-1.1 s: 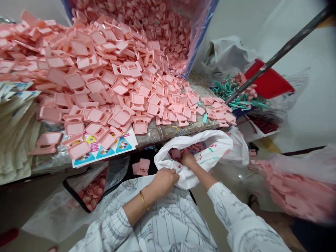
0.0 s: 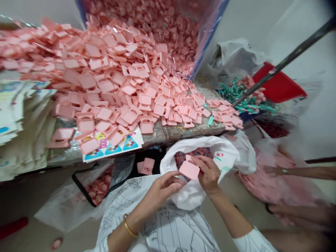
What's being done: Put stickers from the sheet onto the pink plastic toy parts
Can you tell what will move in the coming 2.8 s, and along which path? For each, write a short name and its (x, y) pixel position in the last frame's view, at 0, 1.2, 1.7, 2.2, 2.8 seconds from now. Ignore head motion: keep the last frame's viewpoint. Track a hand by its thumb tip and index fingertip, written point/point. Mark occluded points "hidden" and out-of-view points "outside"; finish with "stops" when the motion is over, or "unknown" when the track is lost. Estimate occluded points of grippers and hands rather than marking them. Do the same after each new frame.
heap of pink plastic parts: (116, 80) (117, 72) (111, 69) (116, 76) (111, 68)
thin stack of sticker sheets: (111, 143) (111, 143) (111, 143) (117, 141) (113, 134)
left hand: (184, 187)/(183, 175) (108, 90)/(109, 95) (95, 78)/(93, 79) unknown
right hand: (197, 165)/(191, 159) (135, 98)/(126, 95) (129, 75)/(131, 80) (101, 147)/(86, 150) (96, 98)/(88, 98)

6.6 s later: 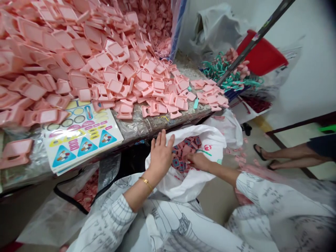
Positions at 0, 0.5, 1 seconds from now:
left hand: (171, 152)/(173, 138) (163, 136)/(162, 138) (156, 141)/(156, 141)
right hand: (190, 162)/(186, 159) (185, 153)/(186, 149) (198, 160)/(195, 160)

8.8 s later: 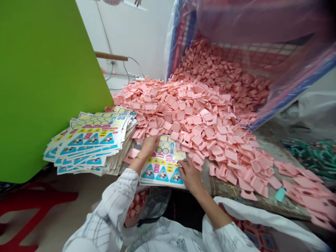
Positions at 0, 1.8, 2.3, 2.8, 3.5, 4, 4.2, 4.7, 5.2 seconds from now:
round pink toy part with ring: hidden hidden (241, 120) (205, 141) (149, 170) (147, 163) stops

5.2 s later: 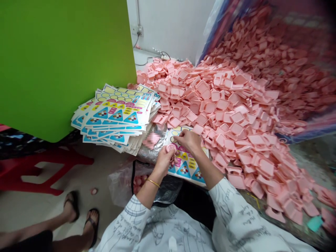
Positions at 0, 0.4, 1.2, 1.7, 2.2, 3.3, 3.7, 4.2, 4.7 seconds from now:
round pink toy part with ring: (171, 150) (171, 157) (168, 177) (169, 216) (170, 208) (179, 192) stops
round cream sticker: (174, 140) (186, 149) (192, 168) (195, 172) (198, 174) (180, 193) stops
left hand: (177, 149)/(174, 149) (171, 149)/(174, 155) (173, 170)/(171, 169) (172, 208)/(170, 207) (170, 202)/(170, 201) (171, 176)/(183, 182) (171, 176)/(182, 182) (170, 176)/(182, 182) (175, 179)/(183, 182)
right hand: (176, 136)/(180, 138) (190, 147)/(196, 150) (197, 169)/(202, 173) (201, 173)/(204, 177) (203, 170)/(208, 175) (185, 190)/(193, 191) (184, 189)/(191, 190) stops

